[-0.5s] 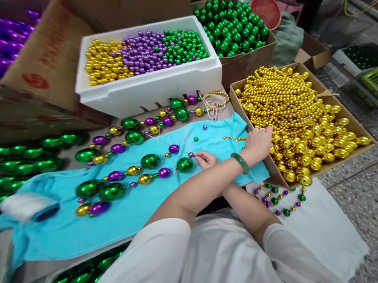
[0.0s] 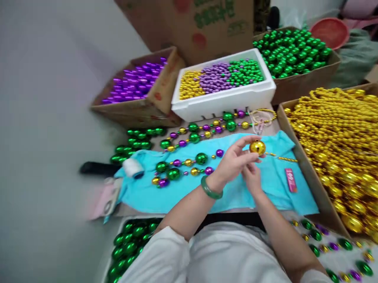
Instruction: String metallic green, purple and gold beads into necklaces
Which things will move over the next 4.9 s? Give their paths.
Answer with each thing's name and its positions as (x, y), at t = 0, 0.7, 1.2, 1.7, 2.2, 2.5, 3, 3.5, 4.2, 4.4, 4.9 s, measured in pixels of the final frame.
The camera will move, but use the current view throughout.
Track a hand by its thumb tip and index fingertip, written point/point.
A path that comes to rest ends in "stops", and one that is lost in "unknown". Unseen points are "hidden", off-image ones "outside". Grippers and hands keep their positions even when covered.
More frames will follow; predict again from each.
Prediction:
long beading needle: (220, 157) (216, 168) (216, 165) (217, 166) (218, 153) (232, 141) (240, 132) (245, 131) (229, 146) (223, 150) (221, 153)
small lilac bead: (231, 166) (227, 178) (225, 175) (226, 174) (230, 167) (241, 155) (246, 144) (251, 142) (240, 158) (235, 161) (233, 163)
large gold bead: (258, 148) (184, 151) (185, 157) (187, 157) (225, 161) (237, 149) (243, 137) (248, 136) (235, 153) (230, 156) (227, 158)
small green bead: hidden hidden hidden hidden hidden hidden hidden hidden (204, 133) (200, 136) (197, 137)
left hand: (260, 156)/(260, 141) (178, 152)/(184, 151) (184, 161)/(182, 152) (186, 161)/(186, 152) (207, 162)/(210, 150) (195, 98)/(198, 98) (238, 86)/(242, 83) (234, 79)/(238, 85) (203, 134)/(204, 129) (198, 137)/(199, 132) (197, 139)/(196, 135)
right hand: (242, 163)/(240, 165) (230, 183)/(230, 180) (227, 180)/(228, 179) (229, 177)/(229, 177) (231, 170)/(231, 169) (241, 160)/(242, 159) (248, 146)/(249, 147) (251, 145)/(252, 146) (242, 161)/(243, 161) (237, 165)/(237, 165) (234, 167)/(236, 167)

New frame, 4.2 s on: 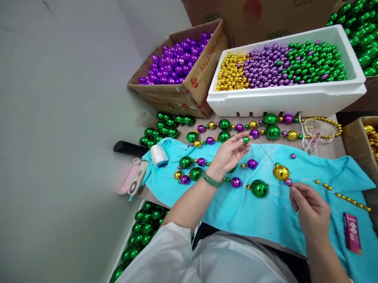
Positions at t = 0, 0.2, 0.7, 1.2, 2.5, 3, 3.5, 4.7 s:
long beading needle: (272, 161) (264, 165) (260, 167) (262, 166) (298, 152) hidden hidden (249, 165)
small lilac bead: (288, 182) (280, 185) (276, 186) (274, 181) (308, 177) (288, 172) (267, 168) (266, 186)
large gold bead: (281, 173) (273, 175) (268, 177) (268, 172) (304, 168) (284, 164) (263, 159) (259, 176)
small green bead: (246, 140) (241, 143) (237, 144) (257, 163) (300, 158) (278, 154) (255, 150) (250, 166)
large purple bead: hidden hidden hidden hidden hidden hidden (174, 71) (218, 143)
left hand: (244, 141)/(247, 134) (238, 143)/(241, 137) (237, 146)/(237, 141) (259, 176)/(257, 144) (217, 76)/(219, 74) (186, 82)/(182, 80) (179, 75)/(178, 62) (209, 137)/(220, 139)
right hand: (291, 189)/(290, 188) (283, 193)/(282, 191) (280, 194)/(279, 192) (276, 187)/(276, 187) (306, 182)/(308, 180) unknown

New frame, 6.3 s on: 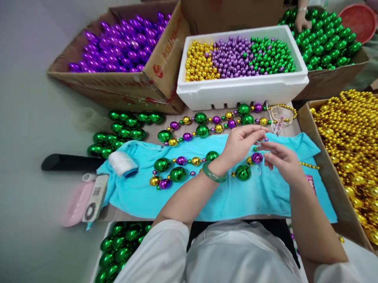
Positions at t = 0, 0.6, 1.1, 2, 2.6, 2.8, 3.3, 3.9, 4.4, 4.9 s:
long beading needle: (258, 146) (267, 139) (282, 106) (248, 143) (246, 145) (248, 151) (247, 153) (245, 156) (239, 158) (245, 158)
large purple bead: (257, 158) (267, 169) stops
small gold bead: hidden hidden hidden (227, 121) (223, 122) (224, 133) (239, 150) (254, 168) (254, 172) (257, 169)
large green bead: hidden hidden hidden hidden hidden hidden hidden (166, 125) (210, 134) (223, 140)
left hand: (265, 133)/(270, 134) (238, 85)/(241, 89) (221, 83)/(219, 76) (223, 117)/(230, 113) (219, 118)/(226, 117) (219, 124)/(234, 129) (160, 128)/(157, 125) (159, 120)/(165, 121) (200, 127)/(210, 128) (228, 144)/(216, 130)
right hand: (264, 155)/(261, 148) (271, 151)/(269, 153) (287, 149)/(284, 142) (264, 168)/(261, 166) (264, 169)/(261, 168) (265, 170)/(263, 169) unknown

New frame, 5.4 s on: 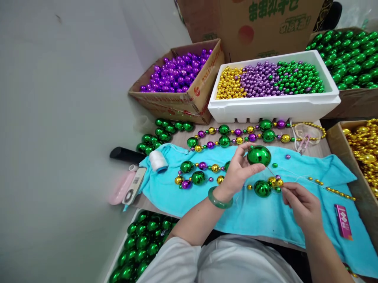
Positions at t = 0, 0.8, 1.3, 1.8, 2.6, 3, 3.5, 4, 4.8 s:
long beading needle: (270, 171) (303, 152) (320, 142) (338, 133) (286, 156) (287, 160) (291, 165) (293, 152) (291, 159)
large green bead: (259, 156) (300, 168) (294, 171) (292, 195) stops
small lilac bead: hidden hidden hidden hidden (272, 129) (271, 132) (282, 141) (299, 169) (299, 174)
left hand: (267, 168)/(256, 148) (308, 140)/(310, 147) (302, 129)/(302, 130) (265, 92)/(266, 91) (268, 126)/(276, 124) (266, 129)/(275, 127) (285, 137)/(283, 133) outside outside
right hand: (283, 190)/(279, 189) (311, 166)/(305, 157) (309, 163)/(304, 164) (337, 176)/(337, 170) (304, 184)/(300, 183) (307, 189)/(304, 187) (307, 190)/(304, 188) (302, 172)/(296, 174) unknown

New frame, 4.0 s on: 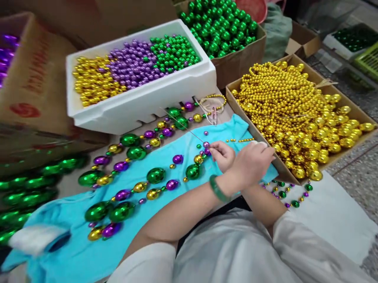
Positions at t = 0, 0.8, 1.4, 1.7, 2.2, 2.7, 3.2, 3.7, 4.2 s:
long beading needle: (194, 134) (195, 141) (196, 147) (204, 140) (193, 148) (189, 157) stops
small lilac bead: (207, 145) (207, 151) (208, 155) (214, 149) (210, 159) (206, 165) stops
large gold bead: hidden (237, 124) (188, 157) (175, 153) (146, 145) (128, 153) (124, 156) stops
left hand: (273, 159)/(275, 160) (248, 131)/(250, 115) (154, 151)/(155, 148) (183, 150)/(178, 141) (150, 142)/(157, 137) (139, 149)/(136, 146) (147, 155)/(136, 150) (143, 155)/(128, 142) (140, 156)/(132, 143)

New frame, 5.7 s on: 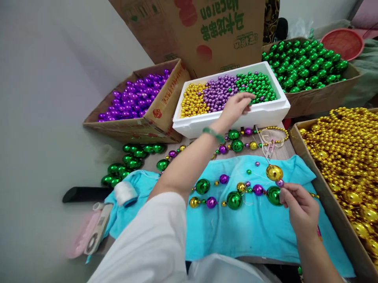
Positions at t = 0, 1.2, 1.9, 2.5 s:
long beading needle: (268, 161) (244, 178) (246, 179) (247, 180)
small lilac bead: (280, 183) (262, 202) (263, 201) (262, 198)
large gold bead: (274, 173) (254, 191) stops
small green bead: hidden (220, 160) (222, 163) (246, 185)
left hand: (248, 104)/(254, 100) (218, 161)/(218, 155) (226, 170)/(219, 146) (247, 179)/(252, 181)
right hand: (282, 191)/(280, 190) (265, 211)/(263, 209) (266, 210)/(265, 207) (262, 202)/(263, 190)

